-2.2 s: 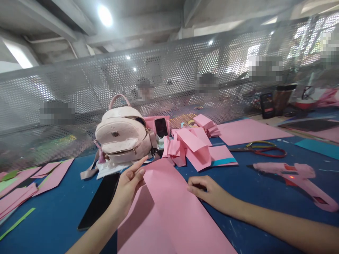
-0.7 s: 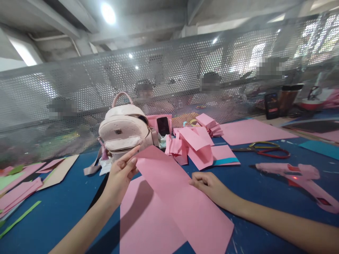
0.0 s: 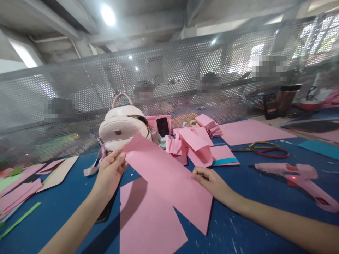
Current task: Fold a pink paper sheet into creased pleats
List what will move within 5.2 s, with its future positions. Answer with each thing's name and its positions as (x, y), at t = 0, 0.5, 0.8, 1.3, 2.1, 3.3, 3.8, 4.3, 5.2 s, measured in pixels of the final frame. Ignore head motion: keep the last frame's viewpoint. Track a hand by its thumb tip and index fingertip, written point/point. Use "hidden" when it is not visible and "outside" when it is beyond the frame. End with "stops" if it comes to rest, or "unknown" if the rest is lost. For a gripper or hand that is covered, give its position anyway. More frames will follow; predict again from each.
pink paper sheet with crease: (166, 180) (157, 176) (159, 176) (175, 201) (198, 224) (197, 224) (199, 229) (202, 234) (209, 243)
left hand: (130, 152)/(128, 143) (121, 148)/(119, 140) (121, 150)/(120, 142) (145, 163)/(146, 157) (179, 199)/(186, 199) unknown
right hand: (190, 173)/(200, 182) (188, 177)/(200, 184) (190, 181)/(207, 191) (187, 192)/(191, 197) (188, 183)/(193, 190) (187, 179)/(191, 186) (188, 180)/(190, 186) (189, 184)/(189, 184) (192, 187)/(189, 181)

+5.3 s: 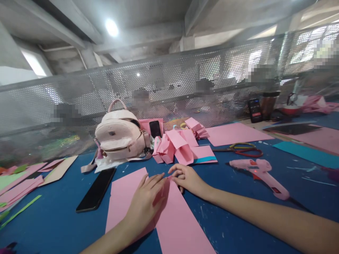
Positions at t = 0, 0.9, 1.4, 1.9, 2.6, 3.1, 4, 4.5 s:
pink paper sheet with crease: (179, 222) (165, 211) (165, 208) (162, 202) (145, 204) (154, 192) (191, 227) (189, 228)
left hand: (159, 194)/(169, 179) (156, 171)/(161, 180) (160, 192)/(163, 189) (157, 203)/(161, 193) (135, 182)/(140, 165) (138, 168)/(137, 158) (153, 237)/(175, 217) (164, 204)/(166, 180)
right hand: (171, 178)/(170, 174) (175, 180)/(169, 179) (177, 174)/(173, 171) (173, 167)/(176, 169) (172, 176)/(176, 183) (182, 186)/(182, 159) (184, 179)/(180, 184) (185, 189)/(178, 173)

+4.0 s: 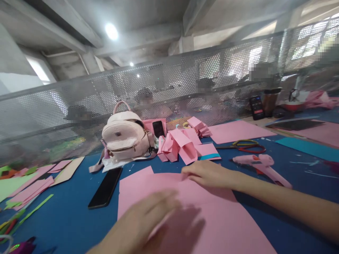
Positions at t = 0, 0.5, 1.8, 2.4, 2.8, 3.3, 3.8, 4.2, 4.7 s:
pink paper sheet with crease: (199, 219) (196, 221) (184, 209) (179, 207) (177, 210) (178, 211) (180, 214) stops
left hand: (165, 227)/(183, 208) (171, 200)/(171, 177) (161, 202)/(172, 195) (156, 188)/(167, 189) (158, 185)/(166, 190) (157, 187)/(167, 190) (154, 200)/(172, 194) (151, 202)/(174, 198) (149, 203)/(174, 198)
right hand: (190, 175)/(186, 181) (191, 186)/(183, 170) (200, 201)/(181, 193) (203, 200)/(180, 193) (202, 200)/(180, 194) (200, 198)/(180, 194) (201, 201)/(180, 198) (203, 202)/(181, 198) (204, 205)/(181, 199)

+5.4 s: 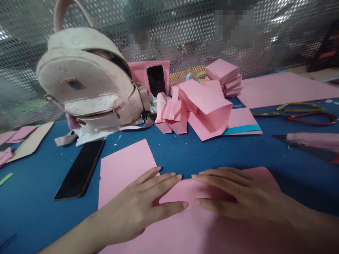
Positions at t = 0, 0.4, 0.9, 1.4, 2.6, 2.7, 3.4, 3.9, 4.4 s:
pink paper sheet with crease: (197, 226) (197, 225) (201, 227) (207, 232) outside outside outside outside (206, 240)
left hand: (145, 199)/(188, 203) (151, 201)/(190, 204) (176, 231)/(192, 208) (179, 238)/(190, 214) (175, 224)/(207, 211) (175, 224)/(207, 212) (190, 236)/(209, 217) outside/(207, 234) (195, 252)/(199, 219)

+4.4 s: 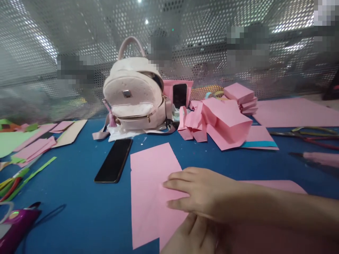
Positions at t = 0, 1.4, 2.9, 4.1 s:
left hand: (222, 240)/(223, 216) (212, 234)/(218, 225) (212, 234)/(222, 227) (216, 237)/(221, 230)
right hand: (184, 206)/(168, 205) (185, 203)/(166, 194) (179, 214)/(161, 194) (185, 200)/(173, 179)

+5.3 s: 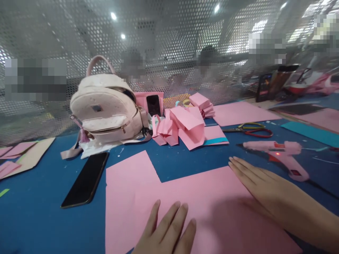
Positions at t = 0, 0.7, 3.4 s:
pink paper sheet with crease: (207, 219) (206, 227) (216, 232)
left hand: (191, 249)/(194, 221) (177, 198)/(172, 184) (207, 232)/(219, 218)
right hand: (237, 194)/(232, 166) (218, 191)/(213, 175) (205, 183)/(193, 179)

